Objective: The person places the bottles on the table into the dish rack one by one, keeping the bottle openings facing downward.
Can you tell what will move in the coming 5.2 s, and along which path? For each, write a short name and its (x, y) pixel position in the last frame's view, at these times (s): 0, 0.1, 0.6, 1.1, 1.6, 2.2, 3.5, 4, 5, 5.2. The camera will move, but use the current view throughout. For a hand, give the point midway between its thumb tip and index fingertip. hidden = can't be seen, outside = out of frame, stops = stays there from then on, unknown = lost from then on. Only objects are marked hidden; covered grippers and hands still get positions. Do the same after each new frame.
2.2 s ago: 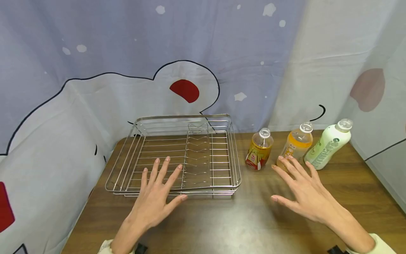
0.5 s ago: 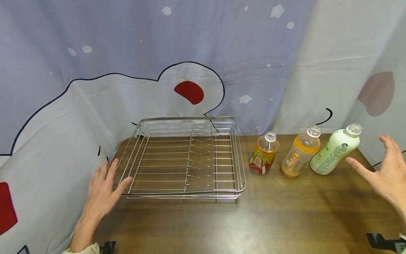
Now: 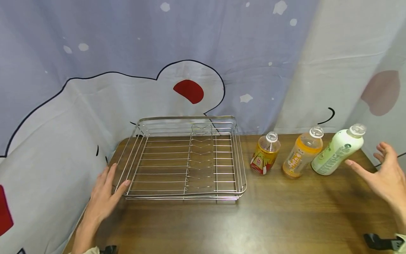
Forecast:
pale green labeled plastic bottle: (338, 150) (338, 150) (338, 150) (338, 150) (337, 149) (338, 148) (371, 135) (371, 129) (354, 123) (349, 122)
right hand: (360, 151) (359, 152) (349, 155) (334, 158) (324, 157) (323, 157) (352, 148) (351, 145) (343, 137) (339, 137)

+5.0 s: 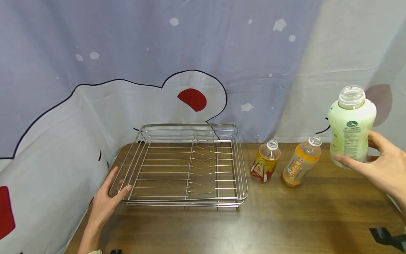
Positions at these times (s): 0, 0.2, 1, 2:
pale green labeled plastic bottle: (351, 131) (345, 129) (312, 132) (270, 146)
left hand: (124, 173) (124, 173) (135, 166) (161, 162)
right hand: (340, 144) (337, 144) (313, 144) (283, 150)

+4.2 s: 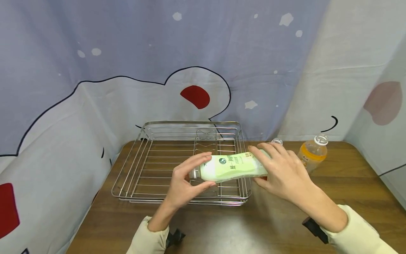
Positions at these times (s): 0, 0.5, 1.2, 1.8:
pale green labeled plastic bottle: (233, 167) (229, 161) stops
left hand: (211, 171) (200, 168) stops
right hand: (250, 162) (258, 155) stops

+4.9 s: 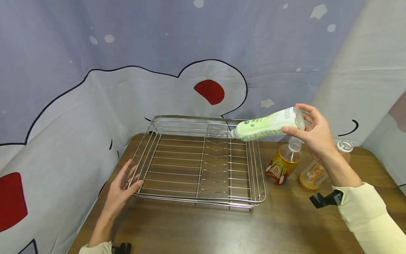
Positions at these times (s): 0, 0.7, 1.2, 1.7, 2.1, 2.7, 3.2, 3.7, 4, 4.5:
pale green labeled plastic bottle: (266, 125) (255, 132) stops
right hand: (285, 118) (264, 123) (257, 124) (261, 123) (263, 125) (267, 121) (323, 107) (366, 137) (352, 156) (326, 163)

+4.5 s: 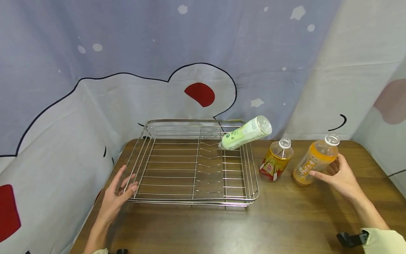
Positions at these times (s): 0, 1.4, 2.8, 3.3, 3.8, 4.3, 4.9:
clear plastic bottle with orange bands: (316, 161) (318, 159) (332, 140) (329, 132) (329, 127) (328, 123) (319, 125)
left hand: (130, 174) (129, 175) (130, 174) (130, 174) (130, 171) (127, 167) (135, 164)
right hand: (316, 158) (303, 168) (314, 153) (316, 149) (315, 143) (312, 141) (308, 142)

